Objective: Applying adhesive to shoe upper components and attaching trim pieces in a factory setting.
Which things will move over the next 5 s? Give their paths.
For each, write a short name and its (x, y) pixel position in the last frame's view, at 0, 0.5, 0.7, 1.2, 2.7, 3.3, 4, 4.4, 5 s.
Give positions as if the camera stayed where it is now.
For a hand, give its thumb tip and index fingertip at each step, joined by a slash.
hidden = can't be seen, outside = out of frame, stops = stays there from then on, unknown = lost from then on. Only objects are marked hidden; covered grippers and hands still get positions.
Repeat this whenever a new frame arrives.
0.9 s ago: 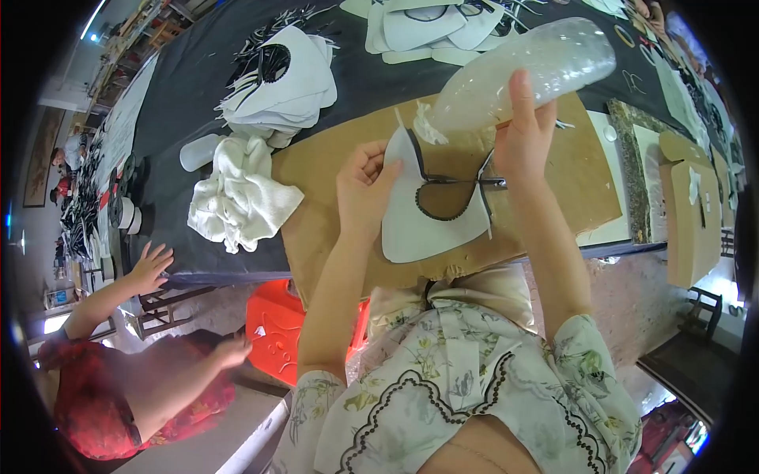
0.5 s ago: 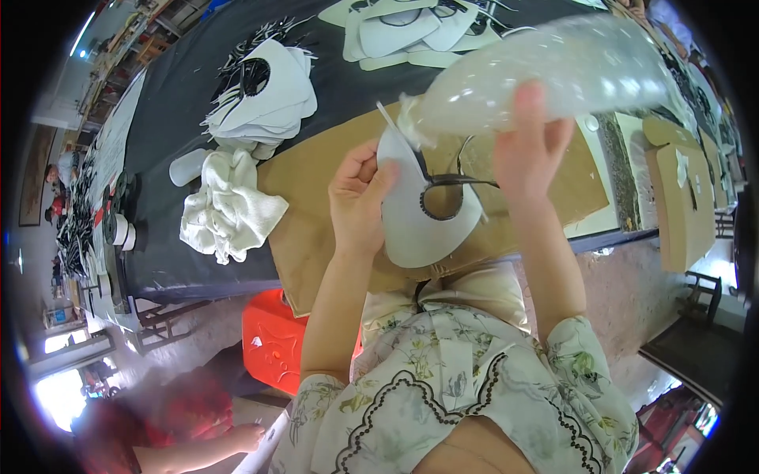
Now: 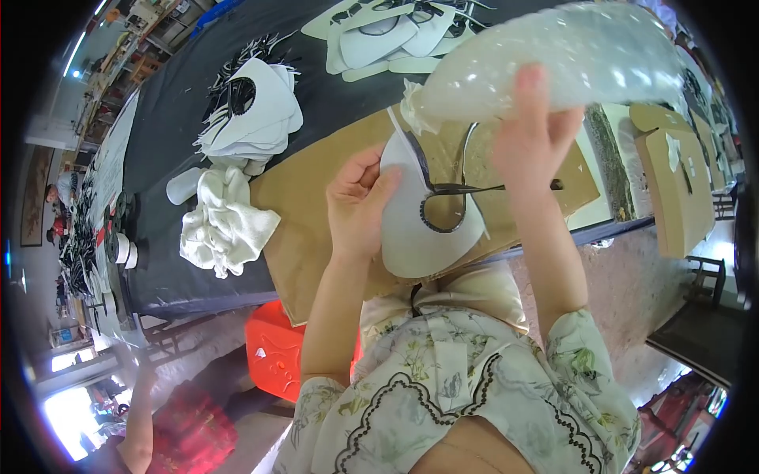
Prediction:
clear plastic glue bottle with cloth tip: (548, 65) (552, 102) (560, 107) (477, 163) (512, 96) (534, 78) (534, 147) (478, 177) (538, 87)
white shoe upper with black straps: (420, 230) (406, 206) (412, 206) (360, 177) (373, 138) (365, 129) (351, 113) (365, 130) (369, 131)
left hand: (394, 171)/(390, 145) (371, 151)/(366, 126) (378, 148)/(373, 124) (369, 108)/(377, 89) (411, 170)/(409, 153) (419, 168)/(406, 125) (390, 139)/(376, 106) (408, 148)/(410, 129) (424, 159)/(421, 136)
right hand: (525, 75)/(540, 53) (521, 117)/(538, 94) (524, 121)/(542, 94) (504, 118)/(445, 130) (519, 92)/(501, 87) (503, 86)/(523, 68) (553, 131)/(522, 121) (502, 144)/(457, 147) (529, 101)/(538, 78)

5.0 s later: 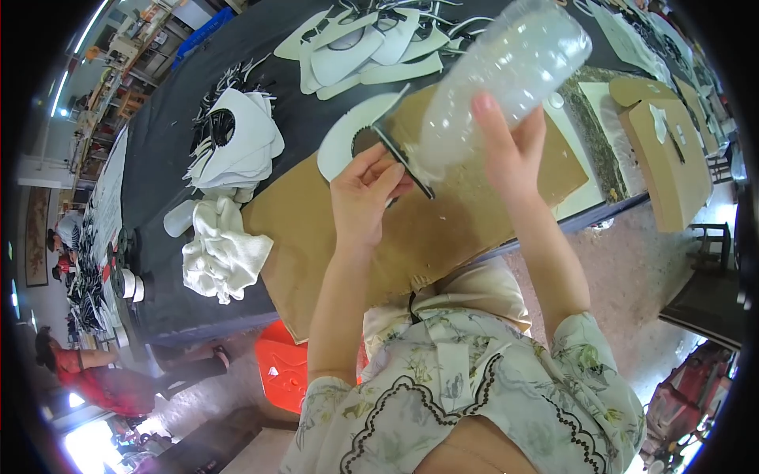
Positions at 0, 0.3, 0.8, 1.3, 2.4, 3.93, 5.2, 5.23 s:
clear plastic glue bottle with cloth tip: (500, 81) (511, 106) (530, 116) (496, 118) (410, 95) (494, 67) (488, 86) (506, 86)
white shoe upper with black straps: (344, 148) (344, 145) (327, 160) (316, 208) (317, 224) (319, 213) (332, 227) (335, 228)
left hand: (400, 169)/(396, 146) (386, 164)/(382, 141) (371, 132)/(362, 113) (366, 191)/(357, 167) (371, 225)/(371, 219) (363, 224)/(364, 219) (313, 197)/(304, 189) (311, 198)/(302, 189)
right hand: (492, 96)/(502, 71) (494, 128)/(512, 98) (535, 110)/(532, 94) (511, 95)/(489, 102) (387, 144)/(410, 108) (471, 90)/(503, 71) (482, 96)/(485, 81) (515, 79)/(508, 69)

